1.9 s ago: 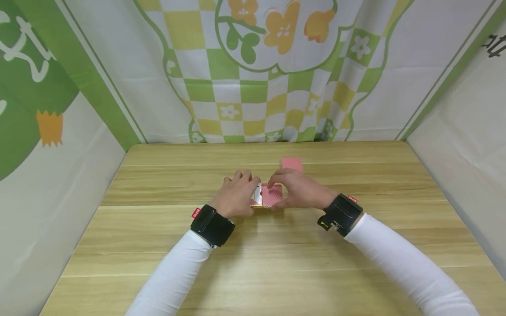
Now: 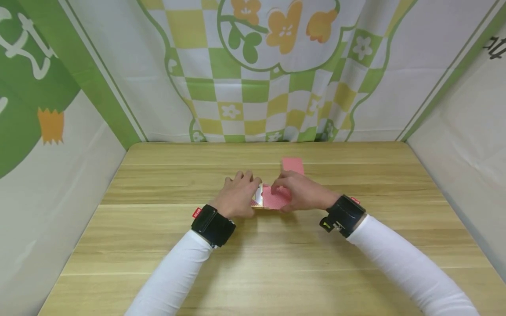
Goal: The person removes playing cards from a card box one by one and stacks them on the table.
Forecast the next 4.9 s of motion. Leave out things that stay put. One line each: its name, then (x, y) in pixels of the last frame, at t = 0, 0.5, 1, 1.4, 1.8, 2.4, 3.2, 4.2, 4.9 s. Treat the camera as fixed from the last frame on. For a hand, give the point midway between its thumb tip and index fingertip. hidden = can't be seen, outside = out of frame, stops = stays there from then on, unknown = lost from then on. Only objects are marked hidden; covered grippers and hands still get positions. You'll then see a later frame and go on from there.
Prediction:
pink-backed playing card: (275, 198) (281, 199) (293, 185) (293, 172) (291, 169) (289, 167) stops
right hand: (269, 202) (274, 204) (283, 187) (286, 174) (285, 168) (284, 171) stops

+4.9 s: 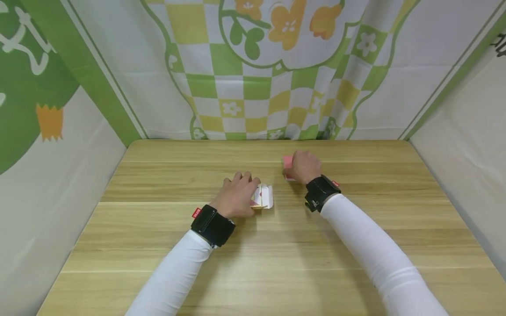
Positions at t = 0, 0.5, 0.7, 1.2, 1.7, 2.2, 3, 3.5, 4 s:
right hand: (282, 170) (282, 170) (283, 171) (287, 164) (277, 175) (262, 189) (260, 193) (262, 194) (267, 193)

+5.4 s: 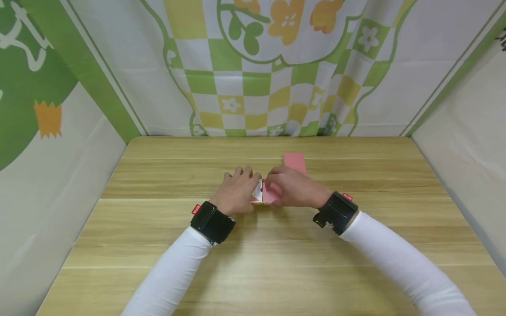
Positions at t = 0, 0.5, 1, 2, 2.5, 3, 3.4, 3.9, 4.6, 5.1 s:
pink-backed playing card: (271, 193) (272, 193) (288, 186) (293, 161) (290, 161) stops
right hand: (263, 197) (270, 196) (285, 190) (287, 167) stops

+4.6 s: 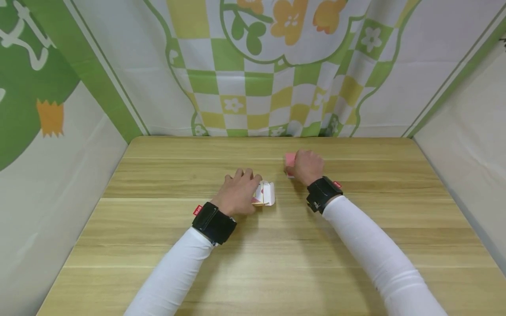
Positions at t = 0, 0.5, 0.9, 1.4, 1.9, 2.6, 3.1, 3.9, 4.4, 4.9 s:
right hand: (285, 169) (285, 168) (285, 169) (285, 169) (285, 169) (285, 169) (277, 165) (265, 187) (266, 189) (274, 187)

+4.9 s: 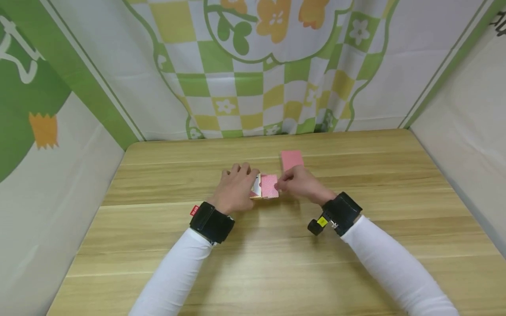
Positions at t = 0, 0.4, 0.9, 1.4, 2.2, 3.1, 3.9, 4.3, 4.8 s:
pink-backed playing card: (269, 186) (272, 186) (272, 187) (271, 189) (276, 189) (289, 159) stops
right hand: (270, 186) (274, 187) (268, 185) (262, 192) (275, 193) (282, 166) stops

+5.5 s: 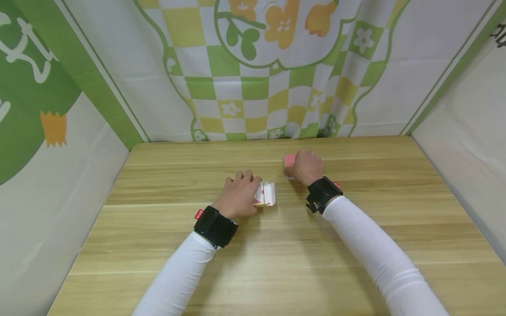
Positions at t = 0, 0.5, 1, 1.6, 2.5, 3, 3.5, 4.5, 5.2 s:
right hand: (286, 169) (285, 170) (285, 169) (286, 170) (271, 179) (263, 189) (263, 190) (275, 191) (267, 191)

